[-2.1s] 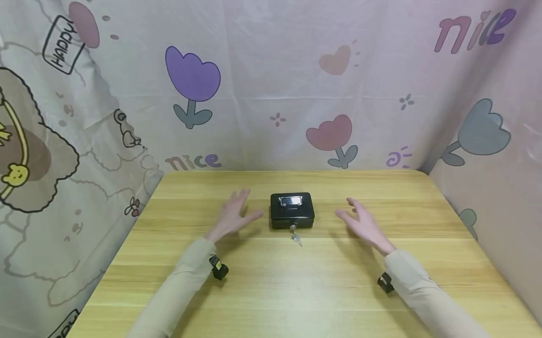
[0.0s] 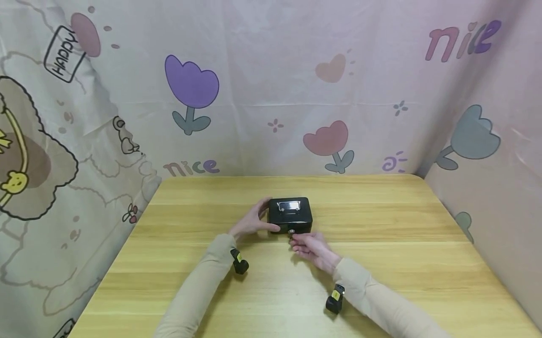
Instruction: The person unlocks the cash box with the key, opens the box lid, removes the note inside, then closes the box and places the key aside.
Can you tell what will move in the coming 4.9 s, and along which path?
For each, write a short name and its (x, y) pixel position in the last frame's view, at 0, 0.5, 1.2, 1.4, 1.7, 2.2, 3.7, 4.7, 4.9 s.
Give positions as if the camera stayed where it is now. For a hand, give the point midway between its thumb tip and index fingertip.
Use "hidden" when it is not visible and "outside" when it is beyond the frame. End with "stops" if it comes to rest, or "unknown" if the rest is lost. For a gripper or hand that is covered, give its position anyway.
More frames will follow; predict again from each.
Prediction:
left hand: (269, 214) (269, 214) (269, 214) (269, 214) (269, 215) (267, 215) (263, 201) (270, 217) (270, 219)
right hand: (286, 241) (287, 242) (308, 222) (307, 217) (305, 215) (305, 214) (303, 192) (305, 199) (306, 201)

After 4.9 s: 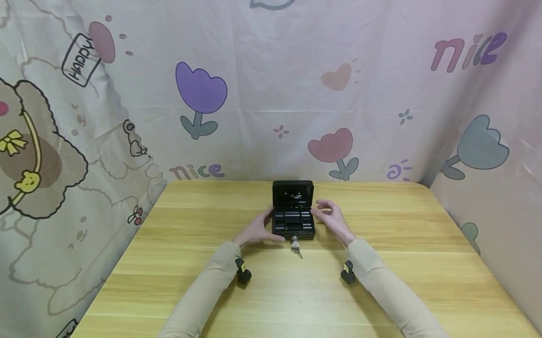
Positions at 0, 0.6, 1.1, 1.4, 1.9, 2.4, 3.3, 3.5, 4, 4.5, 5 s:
black coin tray: (293, 222) (293, 222) (293, 222) (293, 222) (292, 222) (292, 222) (293, 219) (295, 215) (303, 214) (316, 214) (331, 211)
right hand: (310, 207) (306, 213) (296, 220) (292, 223) (287, 224) (285, 225) (286, 221) (289, 219) (297, 220) (310, 219) (327, 216)

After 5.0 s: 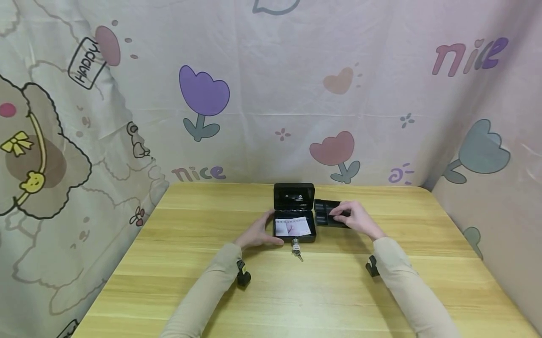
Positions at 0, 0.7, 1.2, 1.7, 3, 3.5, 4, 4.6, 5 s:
right hand: (328, 219) (332, 217) (331, 217) (330, 217) (320, 211) (310, 216) (300, 222) (295, 225) (294, 228)

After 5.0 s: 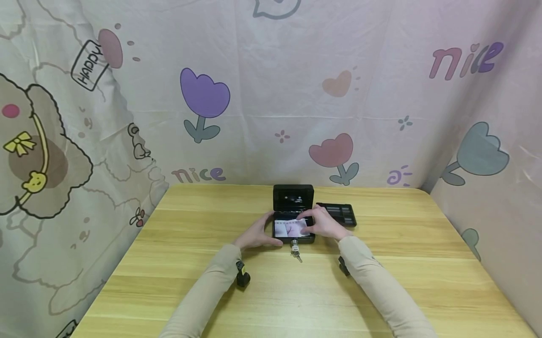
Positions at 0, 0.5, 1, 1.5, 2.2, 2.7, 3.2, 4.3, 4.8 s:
folded purple banknote: (296, 228) (296, 228) (295, 228) (296, 228) (297, 228) (298, 227) (298, 226) (318, 225) (327, 230)
right hand: (293, 229) (291, 231) (290, 230) (290, 229) (290, 227) (291, 225) (291, 222) (311, 218) (321, 224)

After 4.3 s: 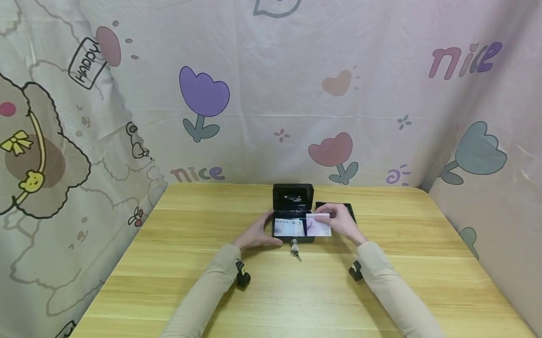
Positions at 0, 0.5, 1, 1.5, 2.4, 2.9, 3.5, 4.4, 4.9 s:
folded purple banknote: (318, 224) (327, 229) (335, 239) (334, 243) (335, 246) stops
right hand: (311, 218) (321, 223) (327, 232) (327, 237) (326, 239) (326, 239) (327, 239) (325, 232) (313, 229)

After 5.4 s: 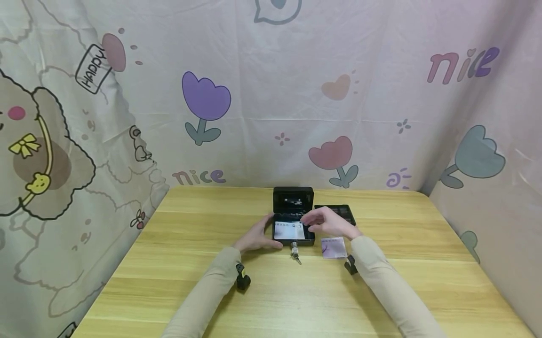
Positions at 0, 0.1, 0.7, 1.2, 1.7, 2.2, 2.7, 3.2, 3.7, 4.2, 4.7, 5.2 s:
folded pale blue banknote: (288, 231) (288, 231) (288, 231) (288, 231) (287, 231) (287, 230) (288, 229) (288, 229) (290, 225) (296, 224) (311, 229) (324, 232)
right hand: (300, 227) (298, 227) (284, 226) (281, 226) (281, 226) (280, 225) (280, 224) (280, 224) (284, 216) (291, 214) (305, 219) (318, 222)

